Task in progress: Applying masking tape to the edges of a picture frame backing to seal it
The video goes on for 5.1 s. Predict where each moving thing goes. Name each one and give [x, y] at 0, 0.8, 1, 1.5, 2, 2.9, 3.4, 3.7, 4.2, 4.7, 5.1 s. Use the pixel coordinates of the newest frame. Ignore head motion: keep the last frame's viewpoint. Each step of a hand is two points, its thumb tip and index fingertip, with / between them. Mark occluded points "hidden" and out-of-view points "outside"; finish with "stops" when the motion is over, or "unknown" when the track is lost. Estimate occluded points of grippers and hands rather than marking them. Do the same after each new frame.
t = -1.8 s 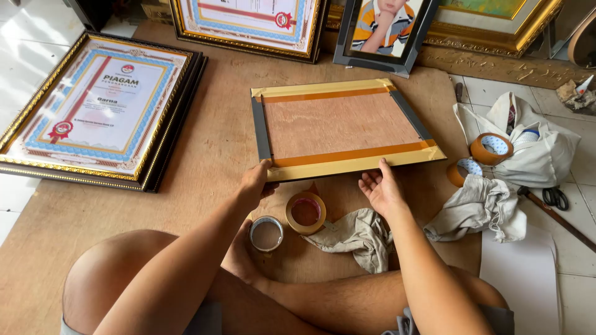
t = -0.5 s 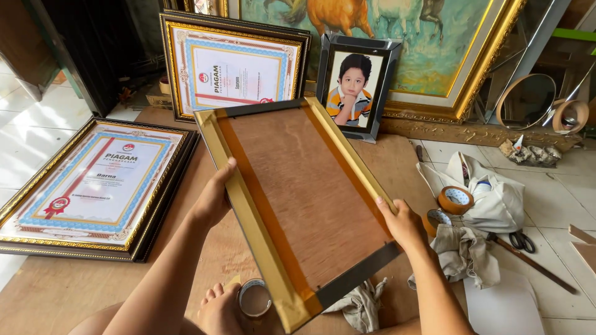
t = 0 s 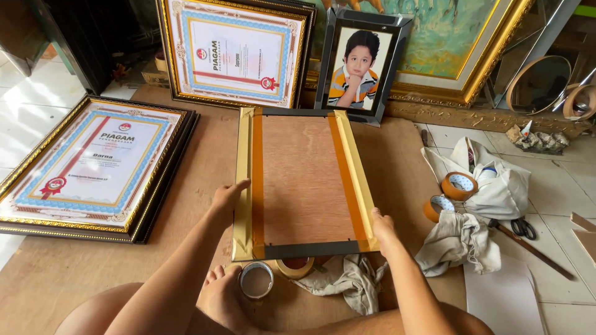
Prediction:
thin brown tape roll: [256, 280] [256, 280] [256, 280] [256, 280] [282, 247] [308, 217] [292, 222] stops
beige masking tape roll: [295, 265] [295, 265] [295, 265] [295, 265] [315, 284] [314, 275] stops
left hand: [253, 182]/[239, 192] [254, 178]/[236, 176] [256, 187]/[240, 176] [262, 266]/[260, 248] [275, 247]/[274, 247] [312, 235]/[307, 234] [306, 238]/[297, 233] [303, 244]/[294, 237] stops
right hand: [376, 207]/[378, 219] [362, 191]/[371, 202] [362, 188]/[365, 197] [291, 239]/[294, 220] [319, 273]/[311, 257] [308, 221]/[314, 200] [305, 232]/[308, 226] [306, 239]/[314, 235] [305, 239]/[313, 232] [305, 239]/[315, 236] [302, 238]/[308, 219]

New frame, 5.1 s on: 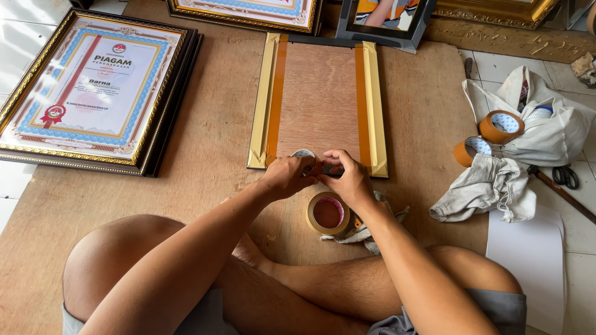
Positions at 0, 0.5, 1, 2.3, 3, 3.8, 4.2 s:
thin brown tape roll: [304, 161] [305, 161] [304, 160] [307, 161] [307, 161] [296, 162] [243, 141]
left hand: [316, 180]/[308, 174] [315, 180]/[310, 172] [315, 179]/[311, 171] [314, 180]/[310, 174] [315, 180]/[311, 176] [300, 167]/[301, 159] [229, 147]/[243, 125]
right hand: [316, 175]/[324, 156] [314, 176]/[320, 157] [320, 177]/[328, 166] [322, 175]/[326, 156] [327, 172]/[332, 161] [338, 159]/[340, 161] [371, 142]/[375, 145]

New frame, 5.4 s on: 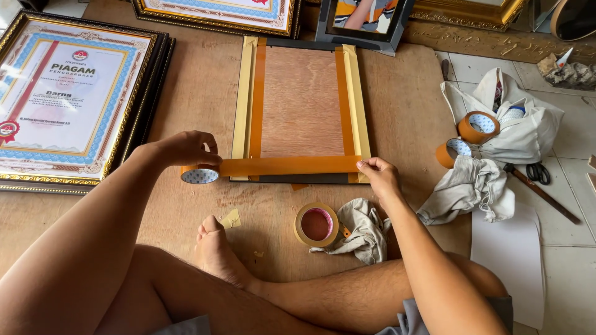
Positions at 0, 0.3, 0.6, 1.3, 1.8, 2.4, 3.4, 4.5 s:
thin brown tape roll: [200, 170] [202, 162] [203, 162] [209, 160] [209, 161] [205, 155] [215, 158] [226, 163]
off-white wiping rag: [361, 232] [361, 232] [361, 232] [361, 232] [361, 232] [361, 232] [361, 232] [317, 187]
left hand: [222, 163]/[214, 154] [226, 155]/[219, 142] [229, 154]/[222, 148] [230, 154]/[225, 147] [232, 154]/[225, 147] [228, 140]/[224, 138] [241, 157]/[232, 150] [246, 165]/[244, 155]
right hand: [356, 162]/[359, 162] [352, 161]/[354, 160] [351, 163]/[353, 162] [352, 164]/[355, 163] [352, 166]/[355, 164] [355, 166]/[369, 159] [354, 167]/[369, 158] [317, 190]/[307, 177]

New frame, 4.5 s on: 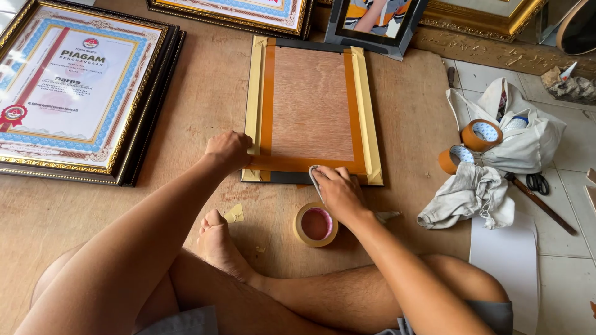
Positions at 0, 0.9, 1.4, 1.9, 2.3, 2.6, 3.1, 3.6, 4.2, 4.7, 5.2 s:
thin brown tape roll: [233, 156] [226, 157] [217, 155] [206, 153] [206, 153] [206, 153] [206, 154] [205, 155] [209, 154] [211, 156] [223, 158]
off-white wiping rag: [322, 184] [352, 195] [264, 174] [347, 192] [295, 182] [258, 187] [249, 186] [347, 192] [261, 186] [288, 199] [387, 243]
left hand: [253, 160]/[251, 149] [254, 160]/[251, 150] [257, 160]/[251, 149] [256, 162]/[249, 151] [254, 160]/[249, 151] [254, 161]/[248, 153] [255, 162]/[247, 154] [259, 165]/[245, 153] [253, 161]/[246, 155] [262, 162]/[247, 155] [306, 199]/[315, 184]
right hand: [322, 187]/[313, 175] [345, 194]/[347, 176] [278, 178]/[253, 167] [362, 188]/[361, 166] [307, 182]/[296, 171] [274, 175]/[259, 165] [266, 169]/[256, 160] [367, 182]/[363, 166] [279, 172]/[263, 169] [319, 187]/[307, 180] [358, 187]/[355, 177]

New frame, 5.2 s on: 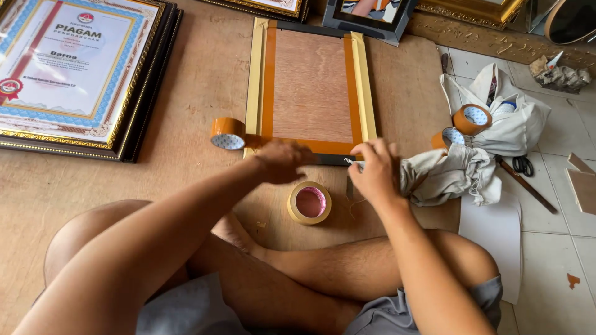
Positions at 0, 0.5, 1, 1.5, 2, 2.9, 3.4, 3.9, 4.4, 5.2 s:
thin brown tape roll: [228, 134] [228, 134] [225, 133] [251, 127] [250, 126] [251, 125] [250, 125] [249, 125] [247, 126] [283, 141]
small metal cutter blade: [350, 187] [347, 192] [312, 154] [274, 128] [270, 133] [268, 140] [268, 144] [268, 147] [269, 148] [312, 178]
left hand: [307, 176]/[316, 162] [316, 196]/[326, 180] [252, 143]/[251, 123] [249, 122]/[255, 117] [254, 122]/[262, 111] [253, 116]/[266, 108] [251, 117]/[264, 107] [250, 120]/[262, 108] [248, 123]/[257, 109] [297, 143]/[291, 140]
right hand: [357, 164]/[354, 153] [347, 186]/[348, 179] [314, 153]/[314, 153] [278, 130]/[279, 133] [269, 144]/[275, 136] [272, 148]/[271, 140] [273, 147]/[271, 141] [272, 149]/[272, 144] [272, 146]/[273, 144] [327, 184]/[324, 184]

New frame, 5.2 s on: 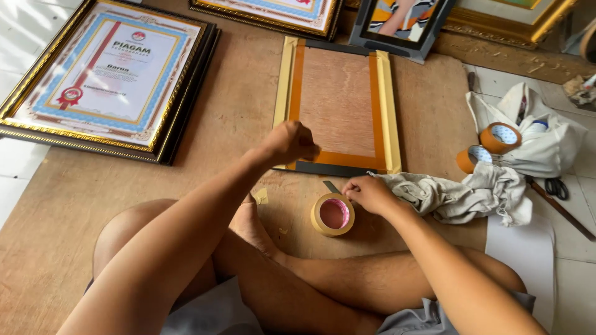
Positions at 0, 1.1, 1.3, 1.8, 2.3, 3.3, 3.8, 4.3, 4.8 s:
thin brown tape roll: [305, 149] [317, 175] [318, 168] [326, 165] [329, 172] [306, 206] [302, 198] stops
beige masking tape roll: [332, 214] [332, 214] [332, 214] [332, 214] [332, 214] [344, 198] [310, 149] [271, 114] [275, 117]
off-white wiping rag: [416, 193] [416, 193] [416, 193] [416, 193] [416, 193] [416, 193] [432, 194] [404, 177] [336, 152]
left hand: [319, 152]/[313, 149] [337, 196]/[320, 189] [336, 186]/[323, 185] [343, 176]/[332, 177] [345, 177]/[342, 175] [333, 227]/[329, 180] [312, 142]/[301, 142] [280, 122]/[282, 127] [277, 120]/[283, 130]
right hand: [346, 193]/[342, 193] [340, 184]/[332, 179] [338, 179]/[334, 168] [344, 172]/[345, 167] [363, 161]/[362, 163] [352, 185]/[354, 185] [379, 168]/[385, 155] [356, 171]/[368, 158] [289, 157]/[282, 157]

